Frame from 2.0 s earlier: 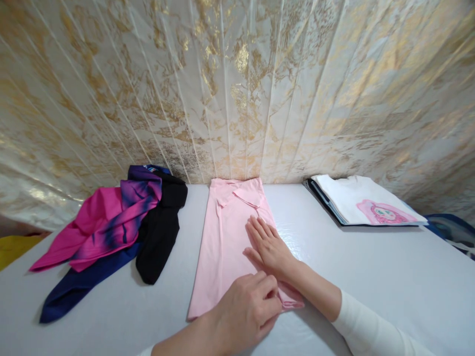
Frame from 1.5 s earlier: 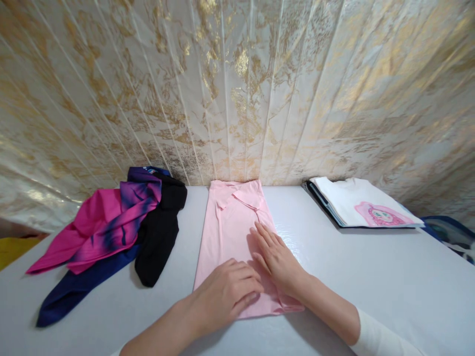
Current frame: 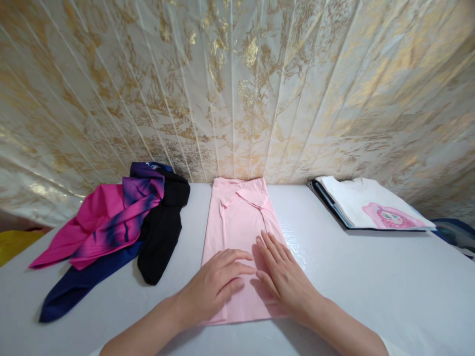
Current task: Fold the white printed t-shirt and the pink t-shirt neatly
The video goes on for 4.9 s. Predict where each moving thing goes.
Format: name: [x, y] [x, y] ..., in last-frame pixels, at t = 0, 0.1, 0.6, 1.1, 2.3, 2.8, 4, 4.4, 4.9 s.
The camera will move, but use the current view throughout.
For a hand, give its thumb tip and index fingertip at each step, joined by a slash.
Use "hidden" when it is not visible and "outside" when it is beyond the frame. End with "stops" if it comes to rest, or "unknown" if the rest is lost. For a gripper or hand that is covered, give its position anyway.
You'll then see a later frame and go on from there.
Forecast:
left hand: [244, 282]/[256, 279] [235, 277]/[247, 279] [218, 296]/[225, 295] [222, 313]/[227, 317] [240, 324]/[248, 309] [291, 322]/[294, 307] [240, 296]/[255, 296] [204, 321]/[218, 319] [210, 310]/[221, 304]
right hand: [258, 270]/[255, 242] [251, 278]/[245, 245] [232, 288]/[228, 251] [233, 284]/[226, 252] [242, 270]/[233, 242] [315, 300]/[303, 298] [304, 316]/[290, 311] [300, 310]/[292, 309] [301, 311]/[291, 305]

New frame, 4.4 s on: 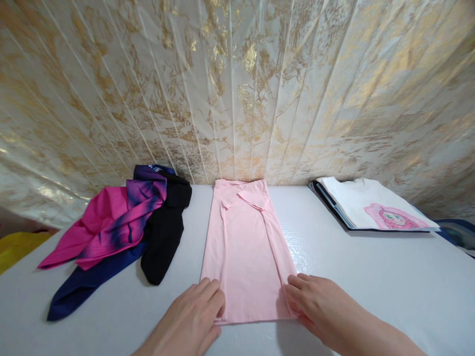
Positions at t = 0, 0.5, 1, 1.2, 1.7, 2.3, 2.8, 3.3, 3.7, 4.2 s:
pink Snoopy t-shirt: [245, 242] [245, 242] [245, 258] [242, 253] [247, 261] [248, 258] [252, 260] [245, 251] stops
left hand: [205, 322]/[219, 320] [211, 312]/[223, 306] unknown
right hand: [302, 312]/[294, 311] [303, 313]/[293, 307] [302, 321]/[302, 328] [290, 241]/[278, 239] [269, 221]/[268, 224] [271, 223]/[268, 226] [263, 207]/[257, 200] [243, 209]/[242, 198] [238, 216]/[239, 201] [227, 217]/[226, 220]

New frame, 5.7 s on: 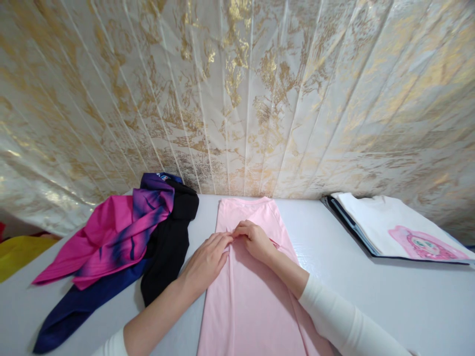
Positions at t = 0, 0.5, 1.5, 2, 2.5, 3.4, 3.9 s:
pink Snoopy t-shirt: [254, 277] [258, 273] [258, 273] [260, 268] [254, 268] stops
left hand: [226, 250]/[237, 243] [234, 254]/[238, 239] [259, 248]/[264, 232] [291, 269]/[286, 241] [304, 292]/[294, 253] [238, 219]/[236, 206] [240, 221]/[241, 208]
right hand: [247, 236]/[232, 240] [236, 223]/[225, 214] [288, 213]/[277, 204] [281, 216]/[272, 207] [276, 206]/[275, 204] [255, 222]/[257, 210] [256, 229]/[258, 215]

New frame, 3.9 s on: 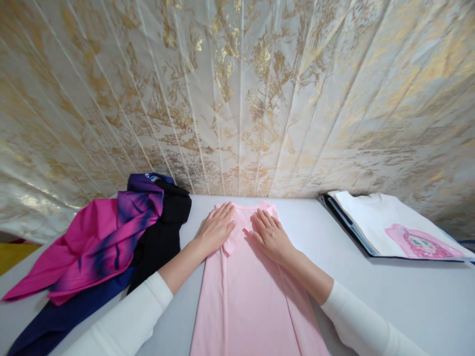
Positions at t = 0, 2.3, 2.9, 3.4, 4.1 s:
pink Snoopy t-shirt: [249, 279] [256, 302] [250, 240] [250, 235] [251, 243]
left hand: [234, 223]/[235, 209] outside [225, 205]/[226, 202] [226, 207]/[221, 194] [215, 256]/[217, 237]
right hand: [251, 231]/[253, 216] outside [274, 208]/[267, 202] [273, 204]/[269, 197] [290, 245]/[285, 235]

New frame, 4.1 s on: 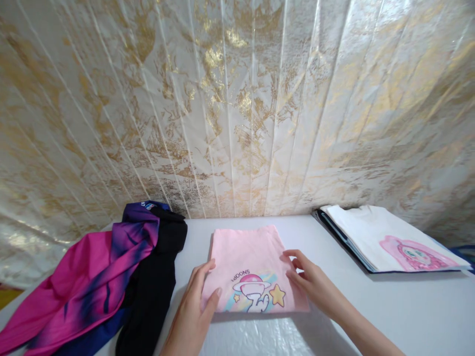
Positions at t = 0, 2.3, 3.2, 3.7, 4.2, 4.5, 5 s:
pink Snoopy t-shirt: [251, 269] [235, 284] [240, 280] [235, 291] [238, 293] [239, 292] [242, 290]
right hand: [289, 269]/[284, 258] [204, 237]/[202, 238] [270, 240]/[267, 235] [263, 238]/[259, 232] [270, 237]/[264, 232] [268, 238]/[263, 234] [265, 242]/[256, 230]

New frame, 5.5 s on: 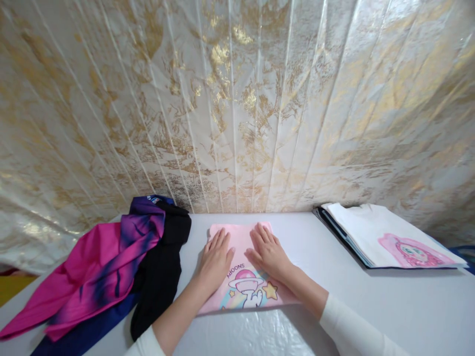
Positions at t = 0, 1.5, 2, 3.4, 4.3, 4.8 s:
left hand: [230, 253]/[231, 238] [239, 295]/[240, 268] [238, 277]/[230, 252] [297, 333]/[290, 278] [269, 226]/[266, 218] [263, 221]/[265, 221]
right hand: [248, 251]/[251, 234] [213, 226]/[212, 228] [232, 223]/[225, 219] [266, 223]/[267, 226] [268, 286]/[257, 263] [265, 291]/[260, 263]

